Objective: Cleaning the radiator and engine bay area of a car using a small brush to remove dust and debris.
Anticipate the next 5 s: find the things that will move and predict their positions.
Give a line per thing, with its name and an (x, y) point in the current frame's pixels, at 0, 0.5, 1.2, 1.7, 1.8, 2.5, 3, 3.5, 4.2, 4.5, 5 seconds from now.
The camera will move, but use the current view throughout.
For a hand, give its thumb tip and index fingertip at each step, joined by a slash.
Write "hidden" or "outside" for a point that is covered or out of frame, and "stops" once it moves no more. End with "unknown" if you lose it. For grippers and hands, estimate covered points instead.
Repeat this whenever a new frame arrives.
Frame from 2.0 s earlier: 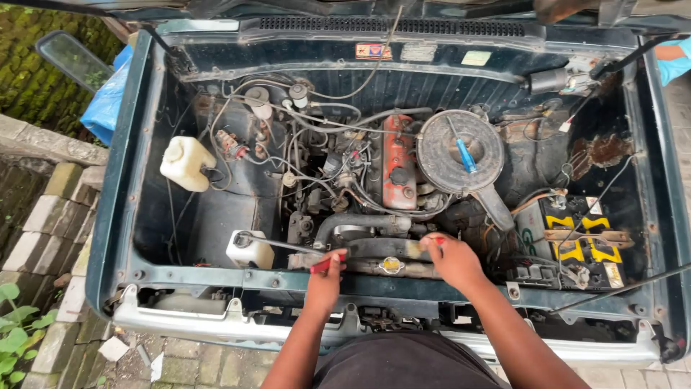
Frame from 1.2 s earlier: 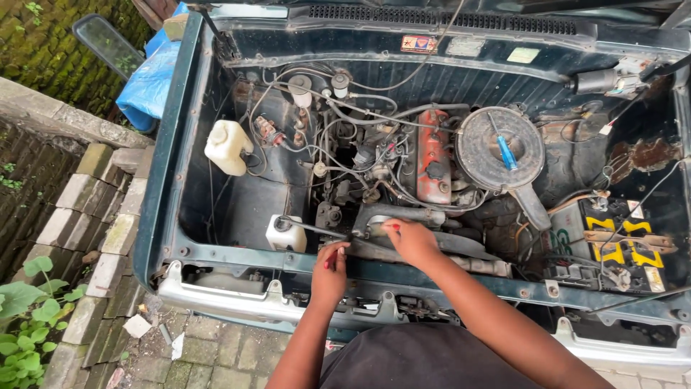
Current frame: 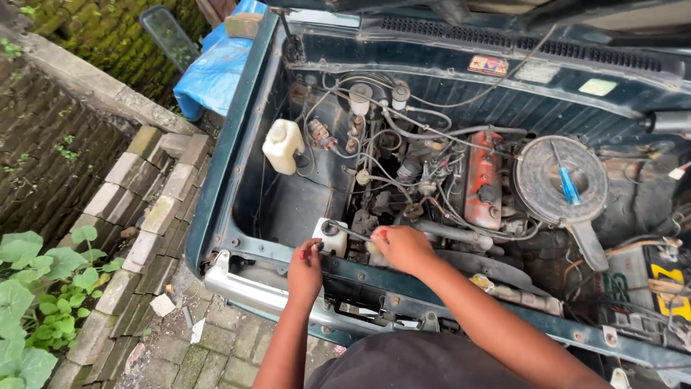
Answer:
red-handled brush with dark bristles: (312, 251) (315, 258) (357, 268) (301, 263) (305, 277) (280, 308) (272, 310) (264, 323) (257, 326) (246, 329) (244, 339)
small paintbrush with pale bristles and red tip: (377, 243) (373, 244) (449, 273) (368, 273) (373, 256) (322, 291) (328, 328) (293, 285) (291, 283) (280, 282) (250, 261)
left hand: (314, 247)/(320, 242) (319, 254)/(329, 247) (369, 267)/(377, 262) (306, 259)/(316, 251) (310, 272)/(318, 267) (286, 304)/(293, 297) (273, 307)/(282, 297) (265, 322)/(275, 311) (257, 325)/(267, 314) (249, 324)/(259, 314) (244, 336)/(255, 326)
right hand: (372, 241)/(383, 250) (374, 240)/(376, 249) (452, 273)/(446, 269) (374, 272)/(371, 270) (375, 257)/(372, 254) (324, 288)/(326, 289) (324, 321)/(338, 328) (292, 289)/(292, 284) (288, 282)/(303, 289) (280, 282)/(293, 288) (250, 264)/(268, 271)

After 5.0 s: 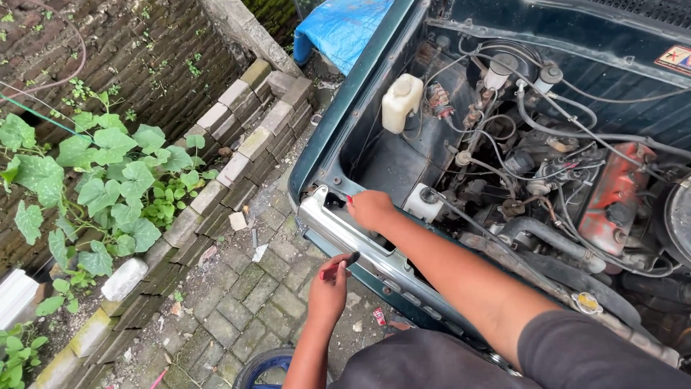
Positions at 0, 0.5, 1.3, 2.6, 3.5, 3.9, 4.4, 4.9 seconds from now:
red-handled brush with dark bristles: (339, 266) (339, 260) (370, 252) (451, 297) (364, 201) (329, 156) (325, 140) (329, 145)
small paintbrush with pale bristles and red tip: (350, 201) (360, 216) (452, 224) (520, 303) (436, 221) (429, 200) (383, 120) (363, 101)
left hand: (341, 263)/(350, 259) (341, 259)/(351, 254) (375, 248)/(385, 243) (455, 298)/(461, 296) (370, 201)/(378, 199) (334, 153)/(341, 154) (331, 140)/(344, 150) (333, 141)/(342, 152)
right hand: (349, 204)/(363, 216) (356, 219)/(372, 225) (447, 228)/(446, 226) (526, 308)/(515, 301) (444, 215)/(439, 216) (443, 192)/(435, 197) (399, 105)/(388, 119) (375, 91)/(365, 113)

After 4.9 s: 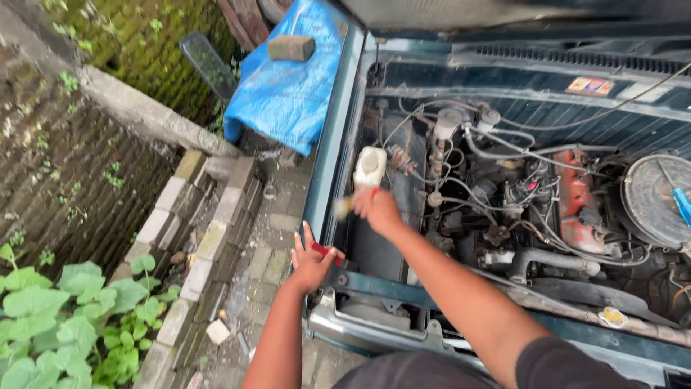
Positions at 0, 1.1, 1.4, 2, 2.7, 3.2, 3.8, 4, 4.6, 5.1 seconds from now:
red-handled brush with dark bristles: (329, 253) (339, 313) (299, 320) (308, 305) (322, 299) (343, 300) (371, 280) (379, 280) (421, 264) (430, 281)
small paintbrush with pale bristles and red tip: (353, 202) (354, 257) (355, 261) (338, 299) (387, 259) (388, 282) (439, 292) (461, 250) (464, 281) (538, 304)
left hand: (333, 249)/(345, 254) (344, 312)/(351, 300) (304, 311)/(319, 307) (315, 312)/(322, 304) (331, 296)/(337, 288) (351, 299)/(358, 293) (381, 277)/(389, 270) (384, 279)/(390, 275) (427, 264)/(433, 263) (438, 281)/(444, 281)
right hand: (362, 189)/(359, 213) (361, 246)/(350, 259) (363, 245)/(352, 264) (345, 298)/(345, 310) (392, 254)/(382, 261) (404, 269)/(390, 275) (455, 281)/(441, 290) (472, 254)/(459, 255) (485, 281)/(469, 282) (548, 312)/(540, 311)

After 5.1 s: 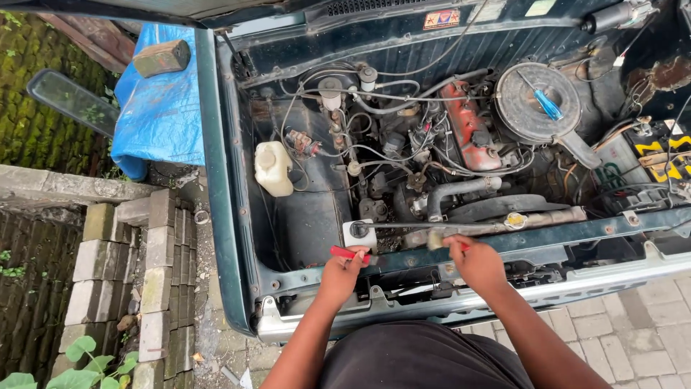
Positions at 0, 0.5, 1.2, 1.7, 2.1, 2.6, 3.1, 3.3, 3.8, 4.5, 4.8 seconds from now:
red-handled brush with dark bristles: (352, 255) (382, 258) (407, 247) (431, 222) (436, 229) (434, 241) (432, 240) (415, 237) (387, 249) (357, 258) (356, 260)
small paintbrush with pale bristles and red tip: (445, 241) (439, 253) (475, 227) (503, 223) (512, 219) (528, 226) (498, 233) (491, 227) (478, 221) (430, 240) (446, 227)
left hand: (358, 252)/(365, 250) (386, 259)/(390, 259) (413, 244)/(421, 239) (439, 218)/(448, 213) (445, 230)/(445, 229) (442, 237)/(447, 233) (438, 234)/(443, 230) (420, 231)/(426, 226) (396, 240)/(400, 235) (361, 252)/(370, 247) (361, 255)/(368, 249)
right hand: (453, 245)/(449, 246) (451, 255)/(440, 255) (486, 228)/(474, 228) (508, 230)/(514, 232) (524, 215)/(511, 220) (535, 234)/(527, 228) (505, 239)/(493, 234) (501, 219)/(500, 235) (484, 220)/(479, 219) (445, 235)/(434, 237) (448, 236)/(442, 233)

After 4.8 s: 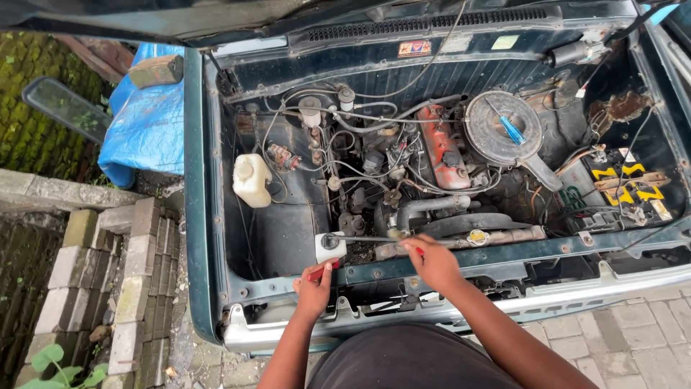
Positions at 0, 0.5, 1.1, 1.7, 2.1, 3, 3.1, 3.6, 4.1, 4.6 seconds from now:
red-handled brush with dark bristles: (323, 270) (323, 272) (324, 270) (346, 254) (410, 235) (414, 180) (415, 177) (419, 188) (420, 190) (427, 168)
small paintbrush with pale bristles and red tip: (405, 240) (391, 255) (426, 238) (471, 229) (452, 246) (466, 235) (466, 238) (472, 187) (453, 183) (475, 167)
left hand: (327, 265)/(335, 260) (330, 268)/(340, 264) (329, 265)/(341, 260) (343, 247)/(354, 245) (410, 230)/(416, 228) (418, 176)/(420, 183) (420, 174)/(421, 193) (425, 186)/(424, 188) (424, 190)/(422, 192) (435, 167)/(429, 173)
right hand: (405, 248)/(401, 245) (402, 254)/(393, 256) (436, 241)/(426, 238) (478, 236)/(465, 232) (465, 243)/(447, 248) (485, 217)/(469, 233) (482, 217)/(468, 236) (479, 179)/(483, 193) (463, 172)/(465, 185) (473, 164)/(472, 175)

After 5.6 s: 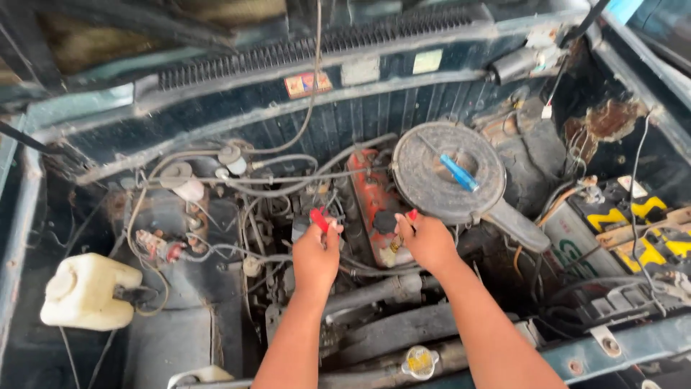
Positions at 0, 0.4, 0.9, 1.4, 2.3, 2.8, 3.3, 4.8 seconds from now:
red-handled brush with dark bristles: (323, 224) (333, 229) (345, 234) (354, 240) (304, 223) (354, 232) (357, 234) (367, 249)
small paintbrush with pale bristles and red tip: (402, 231) (399, 226) (397, 232) (391, 220) (348, 218) (389, 207) (419, 215) (404, 242)
left hand: (329, 227)/(335, 221) (342, 230)/(345, 229) (344, 231)/(358, 229) (358, 239)/(365, 235) (309, 220)/(313, 213) (355, 232)/(367, 222) (355, 232)/(369, 224) (377, 247)/(370, 267)
right hand: (399, 215)/(401, 237) (395, 220)/(398, 232) (399, 214)/(406, 240) (394, 212)/(397, 218) (356, 207)/(352, 219) (397, 197)/(400, 213) (417, 197)/(431, 216) (406, 228)/(416, 265)

